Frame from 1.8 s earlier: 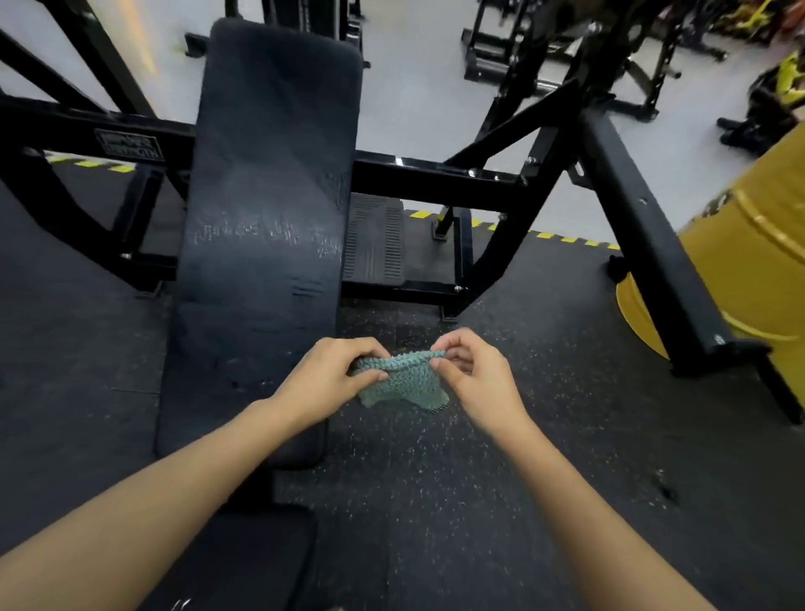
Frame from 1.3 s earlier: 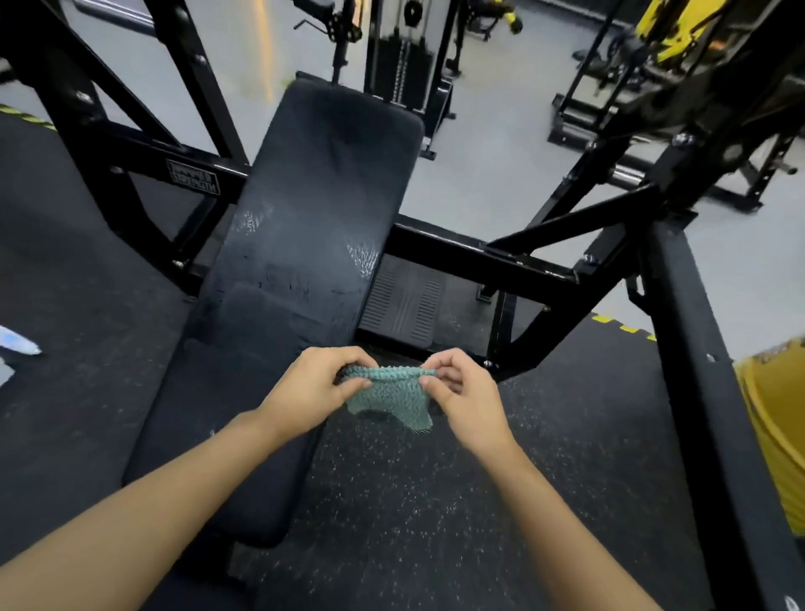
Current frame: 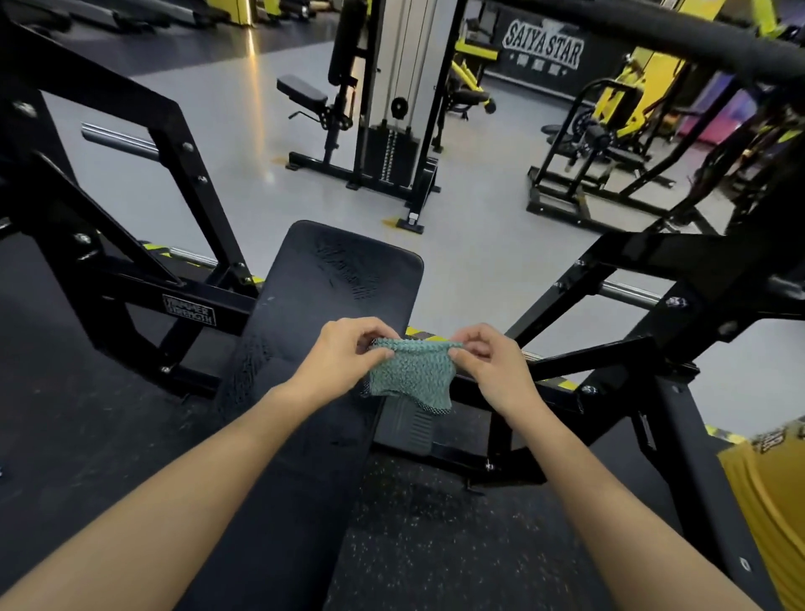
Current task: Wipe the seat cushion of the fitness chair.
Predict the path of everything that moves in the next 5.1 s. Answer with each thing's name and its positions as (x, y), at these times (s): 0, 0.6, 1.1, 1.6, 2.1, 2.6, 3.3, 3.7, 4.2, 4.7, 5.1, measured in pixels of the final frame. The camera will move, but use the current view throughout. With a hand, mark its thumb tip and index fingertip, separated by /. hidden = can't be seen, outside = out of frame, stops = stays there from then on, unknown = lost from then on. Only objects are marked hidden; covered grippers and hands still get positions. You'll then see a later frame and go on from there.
teal mesh scrubbing cloth: (413, 373) (407, 323) (402, 289) (399, 281) (402, 275) (395, 309) (398, 315) (404, 299) (397, 334) (402, 315) (389, 363)
left hand: (390, 353)/(400, 346) (390, 307)/(394, 302) (388, 269)/(392, 260) (374, 291)/(373, 265) (372, 290)/(372, 263) (371, 290)/(372, 262) (374, 297)/(374, 268) (376, 300)/(378, 271) (375, 301)/(377, 271) (377, 305)/(377, 275) (377, 316)/(377, 285)
right hand: (450, 353)/(453, 347) (434, 310)/(438, 305) (429, 268)/(432, 264) (403, 286)/(415, 258) (391, 277)/(409, 255) (384, 316)/(402, 292) (394, 323)/(409, 301) (400, 298)/(420, 281) (390, 341)/(409, 318) (397, 319)/(417, 301) (384, 367)/(405, 345)

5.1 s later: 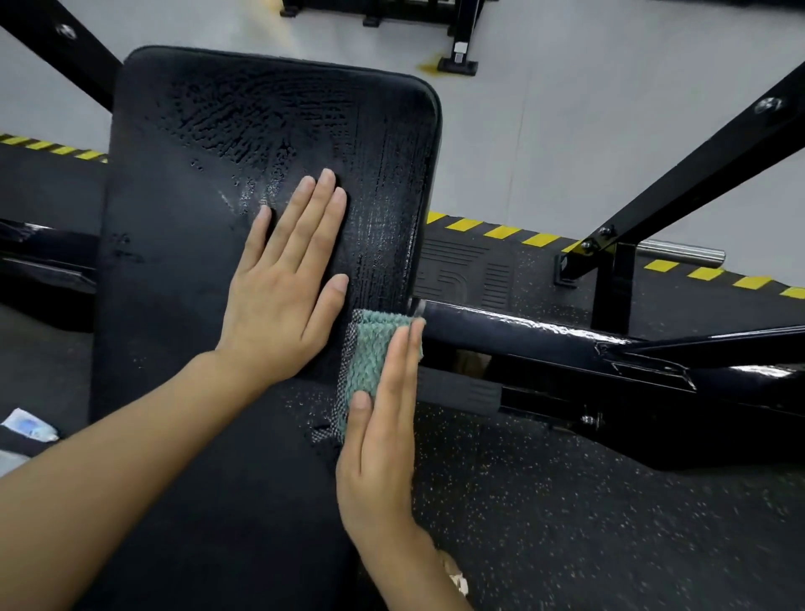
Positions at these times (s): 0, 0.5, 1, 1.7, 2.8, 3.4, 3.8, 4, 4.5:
teal mesh scrubbing cloth: (375, 372) (378, 349) (373, 366) (356, 476) (362, 439) (341, 570) (356, 473) (351, 496) (339, 566)
left hand: (337, 263)/(329, 186) (327, 320)/(328, 246) (318, 341)/(331, 268) (317, 346)/(328, 274) (307, 426)/(306, 355) (303, 458)/(302, 388) (298, 485)/(297, 416) (297, 492)/(297, 424) (295, 501)/(294, 433)
right hand: (365, 383)/(409, 324) (378, 361)/(423, 308) (374, 367)/(428, 321) (346, 478)/(394, 429) (359, 444)/(408, 397) (333, 572)/(378, 531) (356, 479)/(402, 435) (346, 508)/(392, 456) (333, 565)/(373, 511)

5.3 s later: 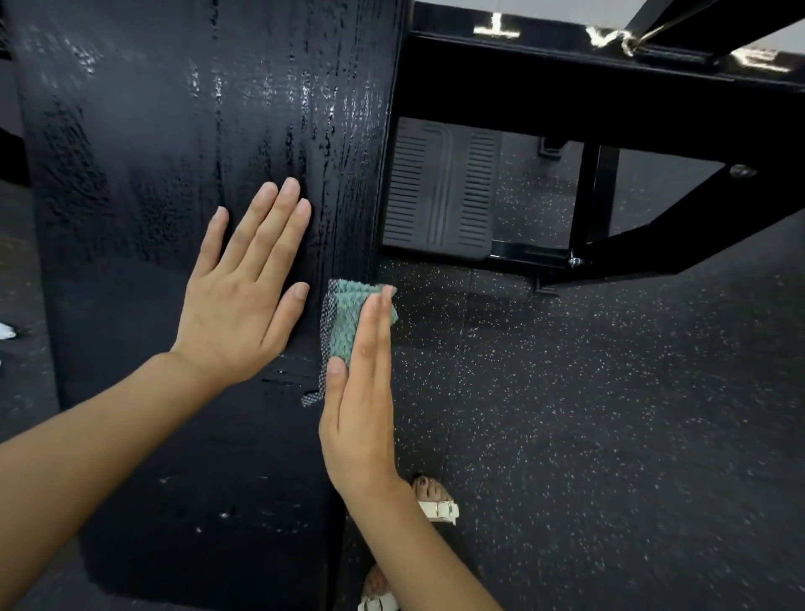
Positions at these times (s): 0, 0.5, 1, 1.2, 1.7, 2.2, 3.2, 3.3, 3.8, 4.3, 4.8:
teal mesh scrubbing cloth: (353, 333) (354, 283) (348, 380) (345, 391) (345, 352) (346, 426) (336, 497) (339, 477) (344, 431) (334, 514) (342, 457)
left hand: (299, 268)/(293, 192) (299, 301)/(293, 227) (300, 305)/(296, 231) (298, 305)/(295, 230) (284, 386)/(273, 326) (285, 386)/(271, 324) (285, 405)/(274, 344) (286, 413)/(275, 351) (284, 432)/(275, 373) (282, 439)/(275, 385) (283, 464)/(269, 410)
right hand: (339, 350)/(375, 292) (351, 283)/(394, 233) (331, 396)/(371, 345) (331, 401)/(368, 349) (329, 358)/(379, 304) (337, 445)/(369, 394) (326, 509)/(362, 466) (333, 487)/(367, 444) (337, 452)/(373, 411) (327, 527)/(361, 485) (335, 476)/(367, 436)

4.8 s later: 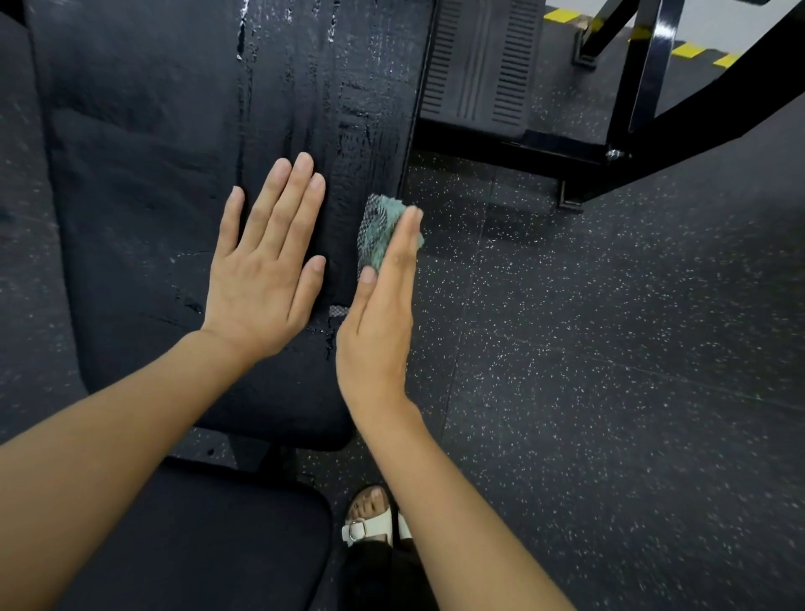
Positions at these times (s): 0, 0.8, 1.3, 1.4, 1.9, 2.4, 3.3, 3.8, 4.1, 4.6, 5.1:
teal mesh scrubbing cloth: (384, 239) (379, 278) (359, 381) (357, 394) (366, 344) (358, 396) (356, 400) (336, 425) (136, 492) hidden hidden
left hand: (314, 245)/(303, 166) (299, 387)/(300, 328) (291, 443)/(299, 389) (292, 443)/(300, 389) (289, 441)/(298, 388) (287, 441)/(296, 388) (251, 408)/(265, 348) (239, 438)/(255, 370) (101, 420)/(190, 440) unknown
right hand: (374, 263)/(415, 215) (376, 294)/(411, 250) (348, 398)/(387, 359) (344, 411)/(383, 372) (358, 365)/(394, 327) (352, 407)/(386, 368) (352, 418)/(383, 376) (325, 451)/(342, 403) (145, 538)/(149, 449) unknown

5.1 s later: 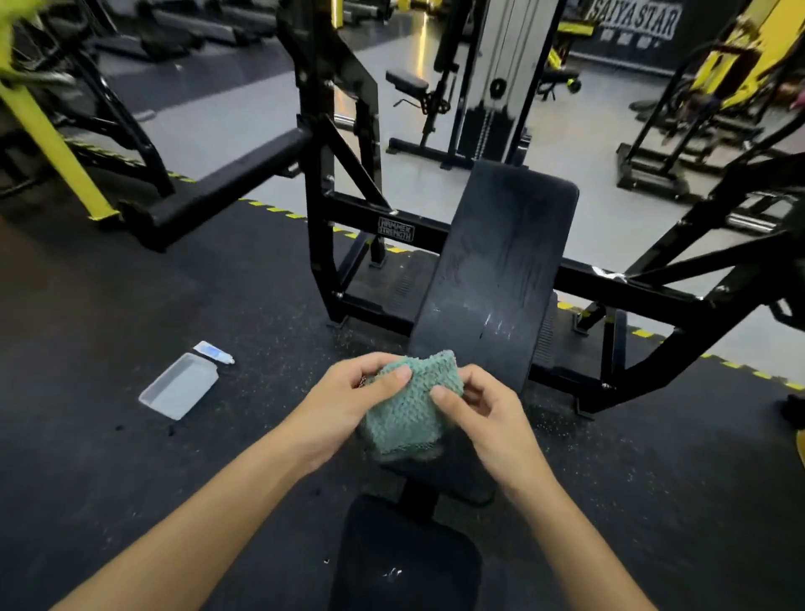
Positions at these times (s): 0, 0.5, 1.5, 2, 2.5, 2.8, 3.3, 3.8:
teal mesh scrubbing cloth: (410, 404) (319, 261) (365, 176) (430, 184) (421, 205) (425, 207) (454, 177) (473, 168)
left hand: (410, 375)/(421, 370) (289, 247)/(283, 161) (367, 176)/(376, 170) (439, 183)/(439, 179) (429, 198)/(425, 200) (430, 196)/(429, 197) (457, 175)/(451, 170) (472, 177)/(470, 164)
right hand: (432, 392)/(434, 395) (355, 244)/(382, 221) (368, 165)/(369, 157) (439, 168)/(446, 161) (469, 197)/(466, 196) (475, 209)/(476, 192) (487, 202)/(490, 186) (487, 202)/(491, 186)

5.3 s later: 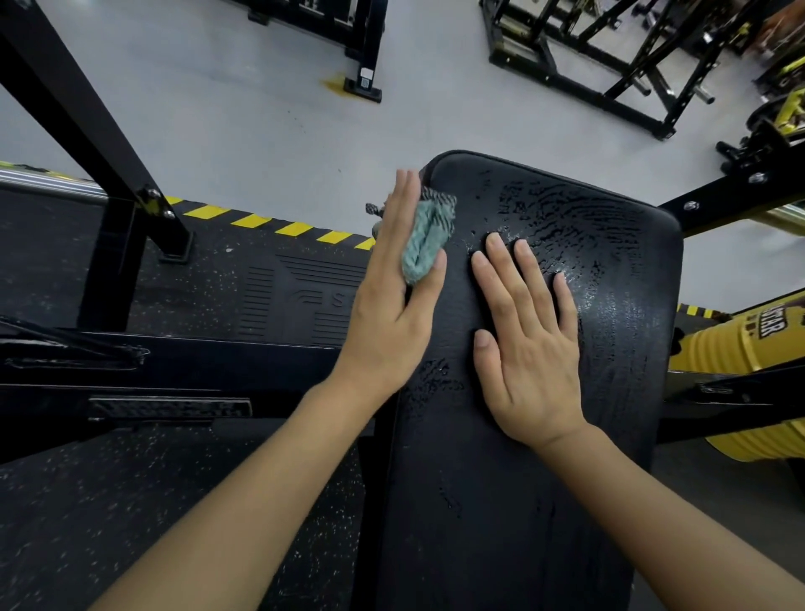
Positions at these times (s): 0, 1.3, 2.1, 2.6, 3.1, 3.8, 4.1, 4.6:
teal mesh scrubbing cloth: (421, 232) (401, 357) (413, 367) (408, 387) (400, 401) (397, 425) (392, 438) (389, 517)
left hand: (436, 252)/(404, 176) (418, 374)/(393, 302) (434, 382)/(403, 305) (425, 399)/(397, 324) (420, 422)/(395, 343) (421, 428)/(391, 354) (412, 450)/(386, 378) (393, 529)/(370, 454)
right hand: (481, 321)/(482, 250) (484, 328)/(489, 261) (468, 387)/(484, 319) stops

